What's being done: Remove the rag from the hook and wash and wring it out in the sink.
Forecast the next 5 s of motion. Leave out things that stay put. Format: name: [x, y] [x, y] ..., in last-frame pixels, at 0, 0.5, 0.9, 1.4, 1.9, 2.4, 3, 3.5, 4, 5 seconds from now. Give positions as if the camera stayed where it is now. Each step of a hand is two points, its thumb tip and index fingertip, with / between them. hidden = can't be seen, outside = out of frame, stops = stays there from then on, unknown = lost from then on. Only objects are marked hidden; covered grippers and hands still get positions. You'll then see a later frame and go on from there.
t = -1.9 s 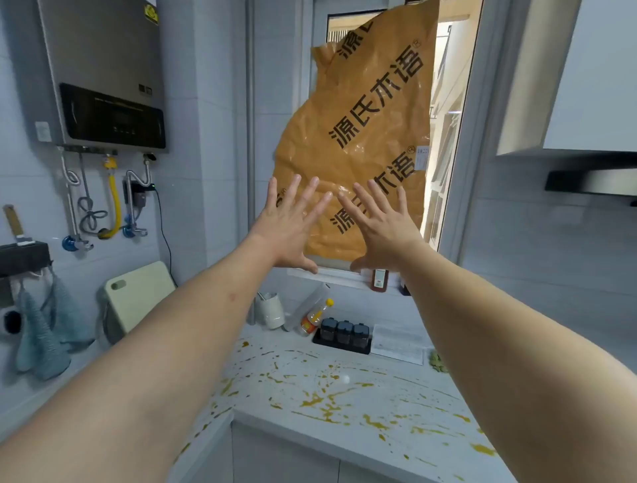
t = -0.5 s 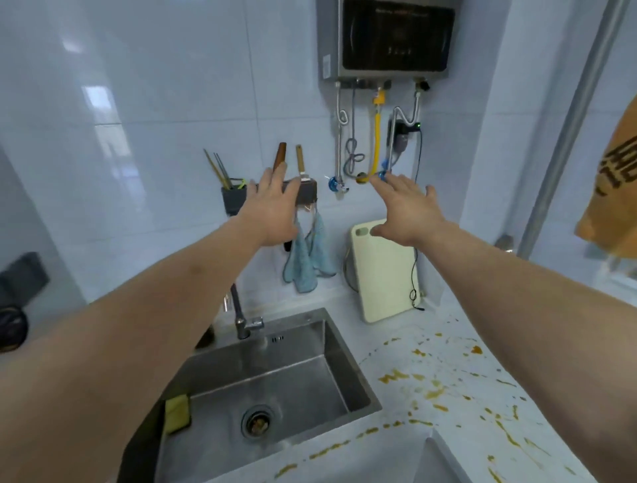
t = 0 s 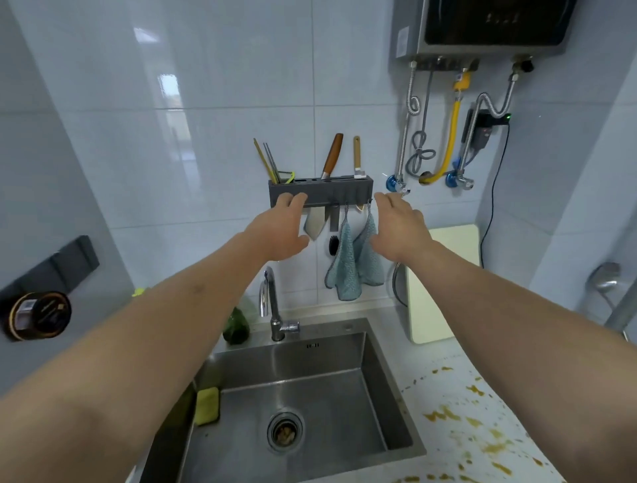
blue-green textured rag: [344, 267] [344, 267] [344, 267] [343, 261] [339, 254] [319, 282] [295, 266] [304, 246] [302, 247] [271, 242]
left hand: [309, 236]/[302, 194] [312, 235]/[305, 200] [310, 229]/[304, 207] [314, 240]/[310, 223] [307, 246]/[284, 224] [287, 281]/[292, 280] [256, 248]/[259, 253] [257, 237]/[251, 230] [249, 236]/[257, 242] [248, 240]/[253, 238]
right hand: [378, 239]/[378, 201] [364, 232]/[366, 220] [352, 222]/[353, 217] [350, 214]/[350, 222] [328, 191]/[329, 203] [321, 234]/[327, 242] [315, 227]/[320, 223] [346, 223]/[343, 214] [343, 219]/[351, 223] [268, 245]/[264, 243]

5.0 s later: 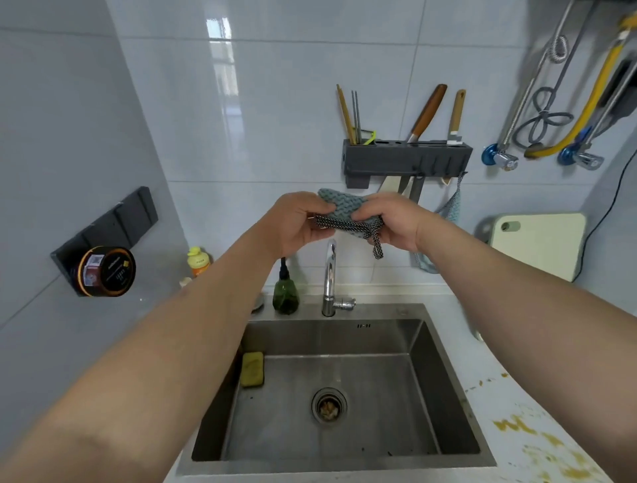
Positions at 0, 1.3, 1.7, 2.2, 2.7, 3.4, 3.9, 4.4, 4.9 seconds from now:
blue-green textured rag: [347, 214] [317, 326] [338, 329] [332, 339] [313, 325] [336, 308] [316, 321] [327, 329] [345, 338]
left hand: [333, 212]/[337, 208] [314, 315]/[308, 317] [336, 325]/[331, 320] [329, 334]/[333, 323] [304, 305]/[318, 315] [336, 311]/[338, 310] [311, 306]/[325, 309] [322, 320]/[330, 330] [336, 333]/[336, 338]
right hand: [354, 219]/[348, 216] [358, 312]/[349, 300] [365, 312]/[352, 302] [334, 334]/[323, 328] [302, 294]/[306, 308] [341, 296]/[319, 308] [322, 301]/[306, 308] [332, 319]/[330, 320] [356, 303]/[356, 301]

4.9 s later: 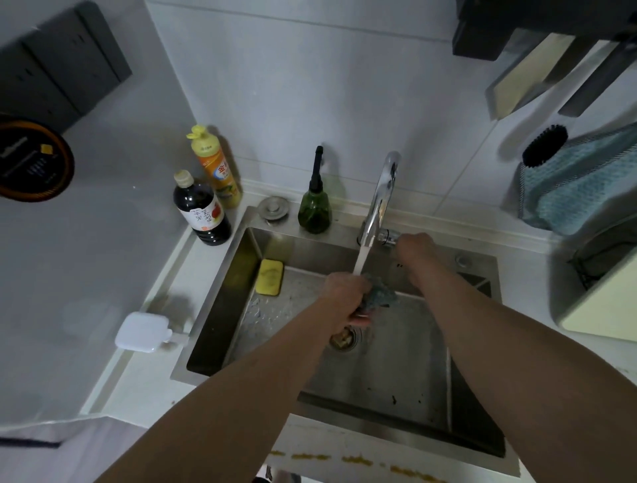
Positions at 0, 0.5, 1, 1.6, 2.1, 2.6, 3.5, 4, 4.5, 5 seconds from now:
blue-green textured rag: [376, 296] [372, 289] [376, 290] [415, 304] hidden hidden [361, 285] [360, 296] [370, 291] [376, 287]
left hand: [367, 286]/[365, 292] [372, 277]/[370, 277] [371, 286]/[349, 267] [417, 295]/[416, 299] unknown
right hand: [405, 248]/[405, 242] [365, 257]/[348, 276] [367, 263]/[353, 267] [430, 283]/[428, 286] unknown

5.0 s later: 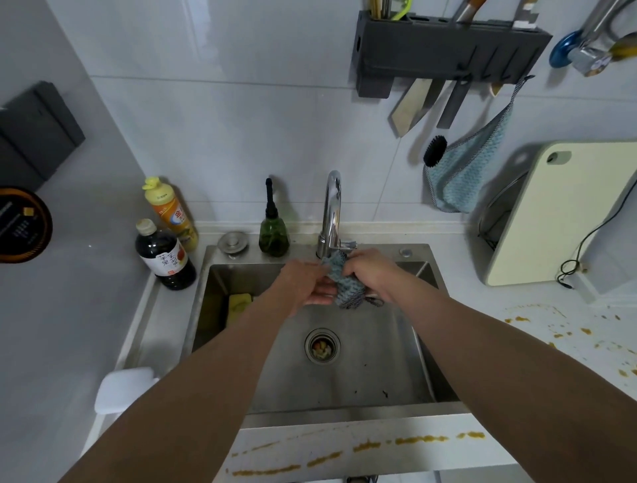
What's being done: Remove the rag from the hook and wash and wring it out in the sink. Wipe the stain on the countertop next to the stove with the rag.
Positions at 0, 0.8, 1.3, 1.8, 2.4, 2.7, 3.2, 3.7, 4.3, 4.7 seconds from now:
blue-green textured rag: [345, 282] [351, 280] [332, 297] [336, 282] [376, 334] [441, 386] outside hidden hidden hidden
left hand: [329, 267]/[333, 274] [309, 294]/[305, 300] [342, 326]/[332, 323] [354, 320]/[339, 316] [374, 316]/[379, 318] [438, 361]/[448, 371] outside unknown
right hand: [340, 274]/[340, 269] [341, 280]/[347, 277] [334, 305]/[320, 302] [353, 290]/[334, 286] [389, 324]/[382, 322] [449, 360]/[433, 360] outside unknown

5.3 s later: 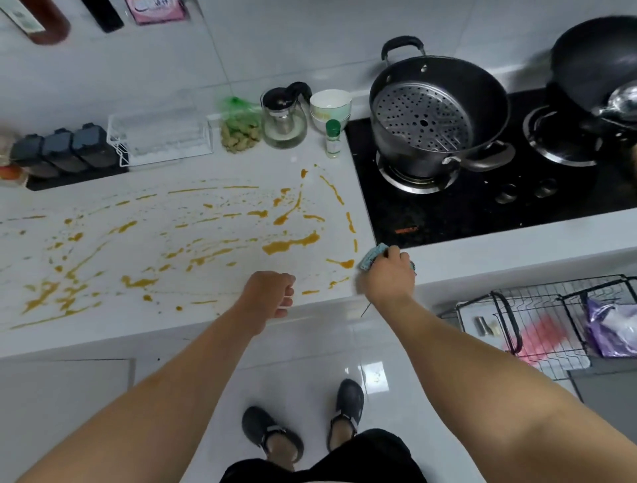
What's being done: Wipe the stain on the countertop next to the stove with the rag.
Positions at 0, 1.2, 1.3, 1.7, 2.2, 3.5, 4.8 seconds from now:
blue-green textured rag: [378, 259] [391, 264] [372, 261] [398, 271] [331, 264] [336, 260] [241, 288]
left hand: [293, 281]/[293, 285] [281, 290]/[281, 293] [282, 293]/[283, 299] [276, 295]/[274, 301] [264, 318]/[267, 321] [187, 332]/[184, 341] [154, 343]/[150, 342]
right hand: [376, 276]/[381, 265] [374, 286]/[380, 265] [366, 281]/[364, 267] [398, 291]/[392, 285] [325, 293]/[317, 265] [348, 273]/[346, 266] [231, 309]/[244, 288]

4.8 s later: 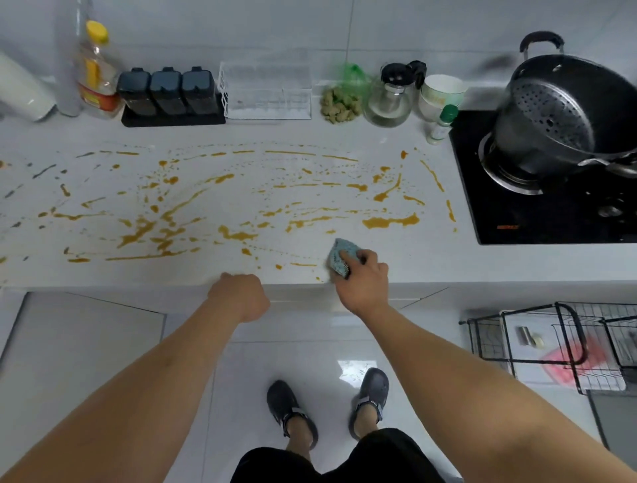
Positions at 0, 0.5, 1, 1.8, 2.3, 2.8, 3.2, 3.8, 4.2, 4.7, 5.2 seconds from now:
blue-green textured rag: [343, 257] [411, 251] [296, 249] [301, 237] [305, 261] [365, 258] [260, 241] [373, 255] [296, 258] [420, 264] [472, 182]
left hand: [257, 296]/[247, 295] [243, 273]/[221, 275] [233, 275]/[217, 278] [236, 276]/[217, 281] [233, 276]/[217, 282] [234, 275]/[220, 282] [224, 278]/[218, 266] [233, 281]/[217, 268] [246, 286]/[211, 263] [319, 271]/[295, 257] [353, 274]/[295, 251]
right hand: [334, 275]/[344, 257] [416, 268]/[417, 256] [295, 264]/[294, 246] [305, 250]/[303, 247] [301, 277]/[300, 265] [341, 269]/[364, 254] [275, 263]/[267, 245] [374, 275]/[362, 248] [288, 285]/[282, 269] [420, 284]/[409, 256] [477, 198]/[468, 182]

